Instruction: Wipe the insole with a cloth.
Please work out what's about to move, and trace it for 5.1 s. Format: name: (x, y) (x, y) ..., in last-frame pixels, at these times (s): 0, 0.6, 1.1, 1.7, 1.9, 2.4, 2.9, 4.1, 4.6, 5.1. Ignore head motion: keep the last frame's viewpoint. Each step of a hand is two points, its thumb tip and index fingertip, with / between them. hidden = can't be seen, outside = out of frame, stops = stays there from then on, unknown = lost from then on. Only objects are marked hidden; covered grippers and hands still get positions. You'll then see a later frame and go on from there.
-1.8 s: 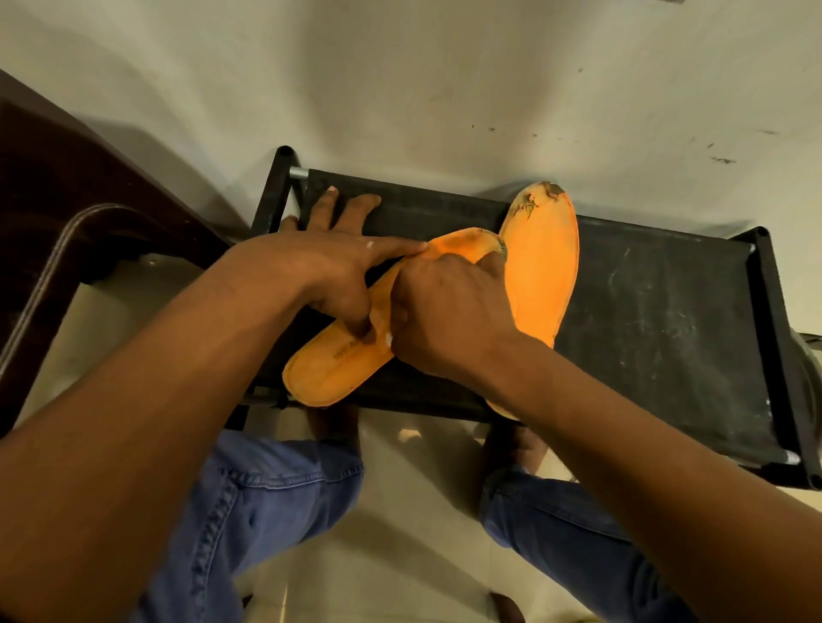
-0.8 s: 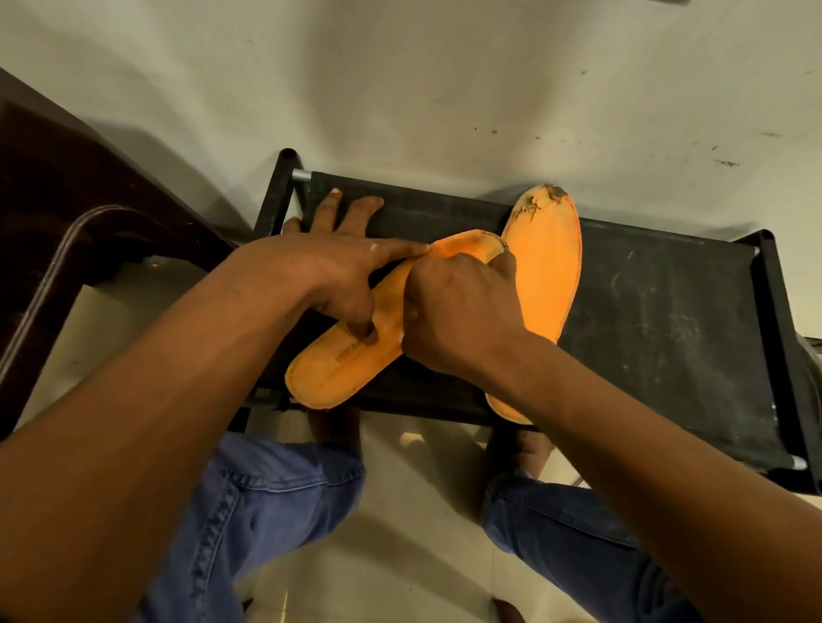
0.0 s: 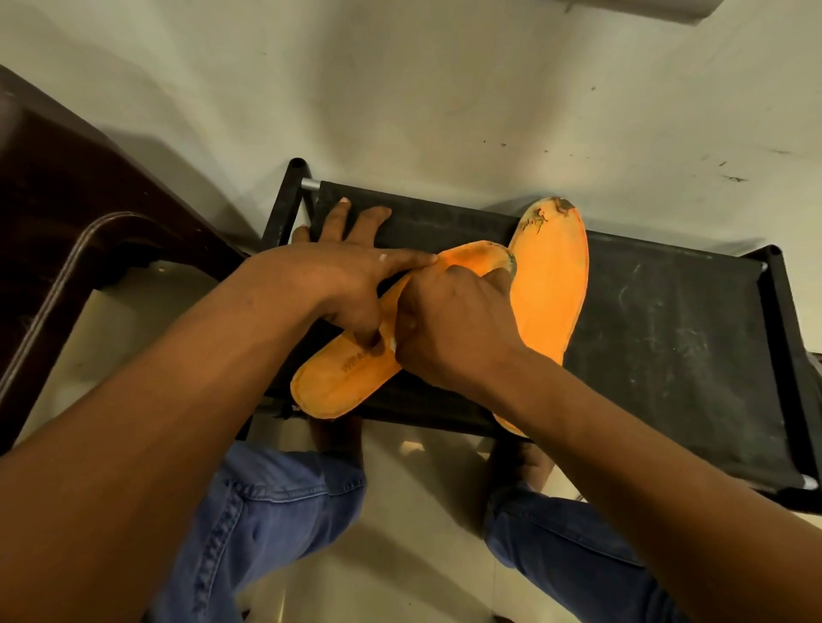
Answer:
small pale cloth: (394, 346) (417, 314) (417, 313) (406, 309) (403, 315) (409, 314) (404, 312) (397, 325) (416, 299) (414, 302)
left hand: (376, 349)/(430, 248) (377, 349)/(429, 248) (374, 340)/(430, 247) (364, 344)/(430, 255) (360, 335)/(434, 253) (356, 341)/(428, 253) (346, 336)/(426, 253) stops
right hand: (395, 332)/(411, 322) (419, 306)/(427, 294) (419, 306)/(425, 293) (414, 302)/(413, 301) (399, 316)/(394, 316) (402, 314)/(398, 316) (398, 307)/(395, 313) (407, 313)/(407, 307) (416, 285)/(422, 286) (410, 290)/(414, 291)

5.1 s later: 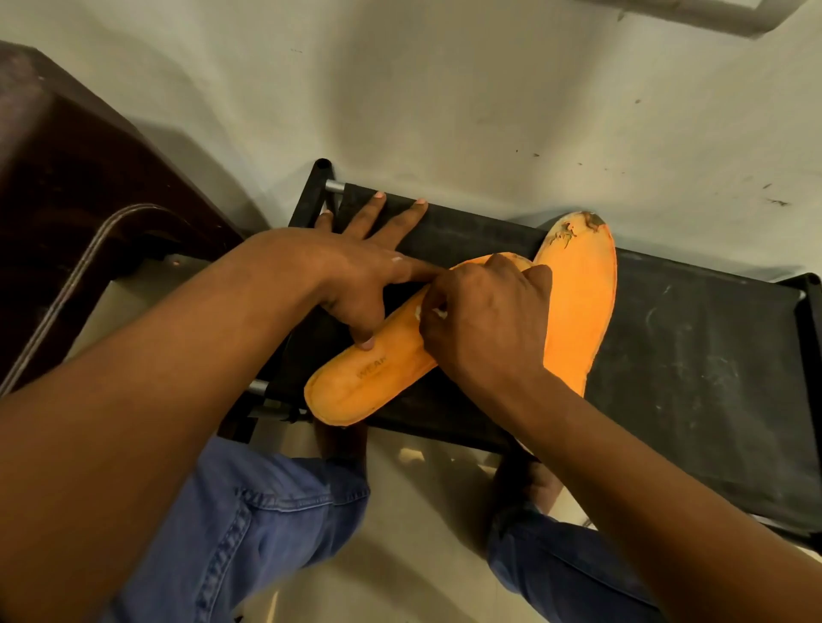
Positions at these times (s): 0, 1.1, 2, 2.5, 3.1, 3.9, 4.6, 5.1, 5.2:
orange insole with dark underside: (411, 333) (397, 342) (425, 326) (439, 324) (457, 274) (454, 282) stops
small pale cloth: (434, 312) (413, 336) (477, 326) (506, 304) (482, 260) (429, 320) (444, 303) (431, 304) (434, 300)
left hand: (363, 343)/(444, 262) (363, 344)/(444, 265) (399, 300)/(463, 244) (448, 302)/(451, 250) (461, 224)/(464, 215) (356, 341)/(444, 258) (352, 343)/(442, 262) (351, 342)/(436, 257) (352, 340)/(437, 255)
right hand: (431, 299)/(434, 301) (407, 326)/(407, 321) (455, 298)/(465, 288) (488, 277)/(496, 268) (488, 243)/(491, 247) (415, 314)/(412, 315) (440, 290)/(440, 292) (426, 289)/(427, 290) (431, 288)/(431, 290)

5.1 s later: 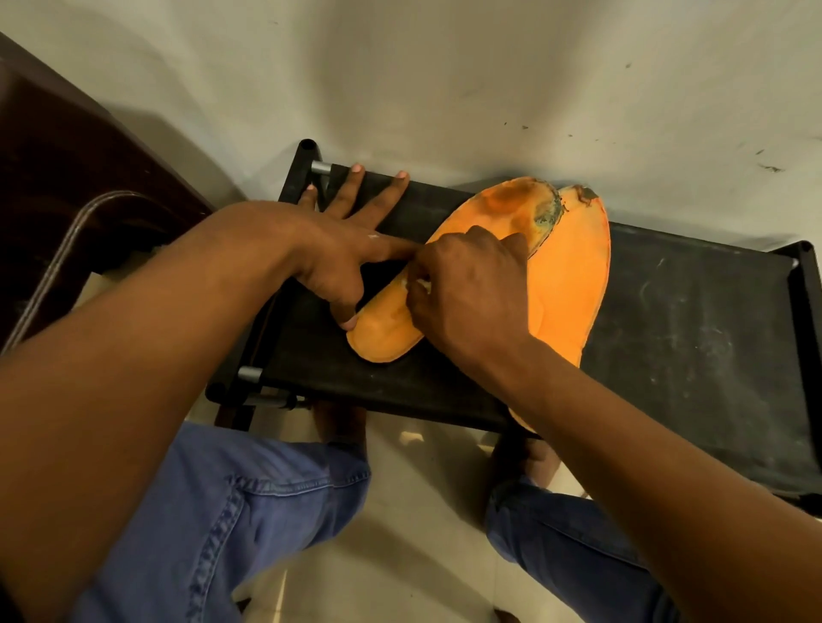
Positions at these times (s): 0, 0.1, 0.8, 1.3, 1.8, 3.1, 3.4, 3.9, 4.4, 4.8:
small pale cloth: (423, 285) (426, 281) (387, 312) (392, 319) (380, 335) (366, 331) (373, 335) (434, 327) (415, 326) (389, 343)
left hand: (344, 326)/(427, 237) (344, 324)/(428, 235) (341, 324)/(435, 239) (343, 322)/(438, 242) (339, 317)/(440, 242) (328, 286)/(440, 241) (333, 295)/(439, 240) (351, 321)/(437, 240) (353, 323)/(430, 242) (347, 316)/(434, 242)
right hand: (418, 270)/(419, 271) (422, 269)/(422, 271) (378, 298)/(375, 304) (377, 308)/(375, 313) (360, 321)/(360, 317) (346, 322)/(354, 322) (351, 328)/(355, 325) (407, 336)/(415, 328) (391, 327)/(397, 318) (369, 337)/(369, 333)

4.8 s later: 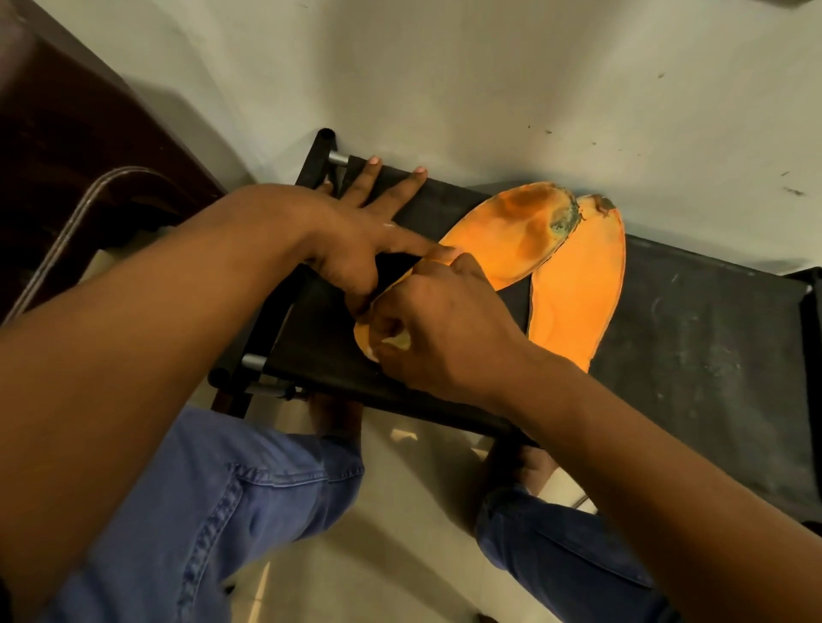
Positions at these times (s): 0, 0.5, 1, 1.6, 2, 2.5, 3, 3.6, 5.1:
small pale cloth: (397, 340) (411, 319) (403, 320) (409, 303) (425, 293) (417, 292) (399, 297) (391, 304) (386, 335)
right hand: (377, 333)/(377, 329) (392, 311)/(391, 305) (388, 314)/(381, 306) (416, 303)/(410, 294) (439, 296)/(431, 283) (432, 297)/(424, 290) (413, 302)/(404, 296) (408, 307)/(403, 305) (394, 334)/(393, 316)

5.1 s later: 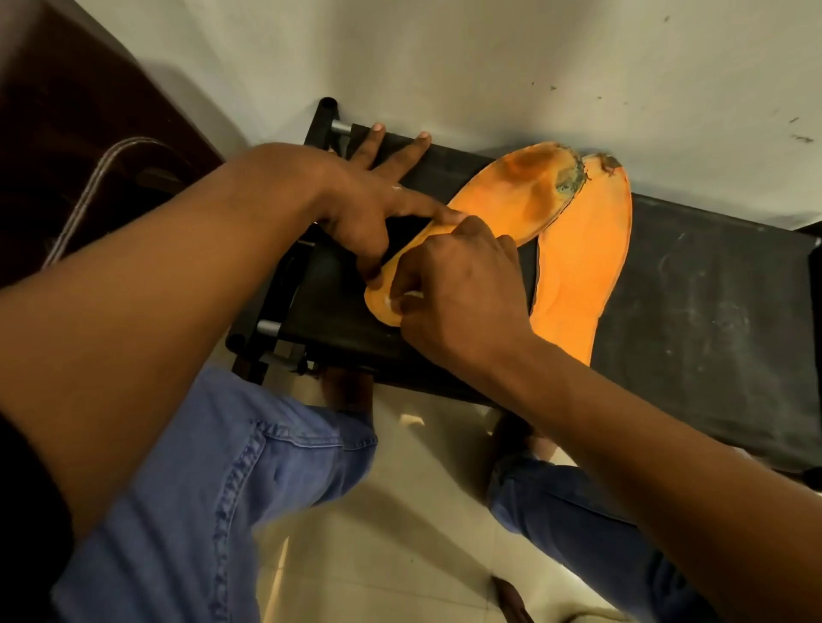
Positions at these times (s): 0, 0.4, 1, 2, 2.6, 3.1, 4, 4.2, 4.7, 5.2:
orange insole with dark underside: (467, 221) (461, 230) (504, 212) (477, 241) (455, 281) (477, 271) (464, 295) stops
small pale cloth: (397, 299) (449, 273) (564, 240) (552, 184) (503, 249) (517, 239) (509, 229) (493, 233) (503, 223) (516, 217)
left hand: (369, 277)/(456, 201) (373, 283)/(458, 208) (496, 269)/(469, 192) (495, 186)/(511, 191) (497, 260)/(471, 191) (508, 288)/(470, 186) (482, 281)/(482, 209) (479, 280)/(478, 185) (479, 281)/(467, 165) (479, 279)/(468, 167)
right hand: (405, 298)/(402, 281) (458, 264)/(454, 254) (557, 221)/(563, 222) (541, 162)/(542, 167) (500, 250)/(500, 238) (503, 251)/(509, 225) (500, 214)/(499, 212) (487, 221)/(489, 223) (498, 211)/(498, 209) (518, 210)/(506, 199)

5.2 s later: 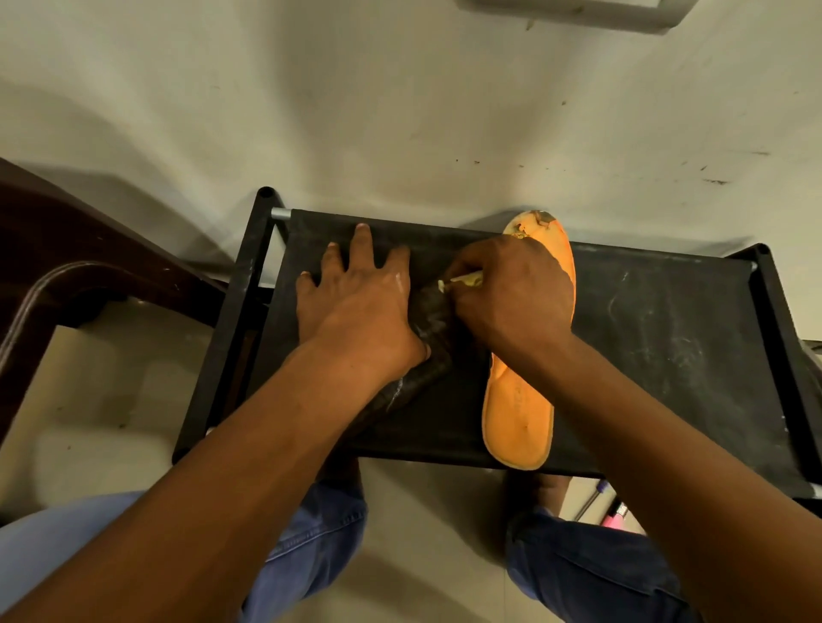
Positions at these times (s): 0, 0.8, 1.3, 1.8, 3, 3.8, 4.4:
small pale cloth: (461, 280) (435, 318) (442, 319) (462, 305) (426, 300) (447, 296) (448, 310)
right hand: (461, 274)/(449, 264) (425, 316)/(429, 302) (431, 306)/(441, 298) (459, 295)/(469, 286) (417, 291)/(420, 304) (443, 290)/(433, 280) (439, 303)/(437, 294)

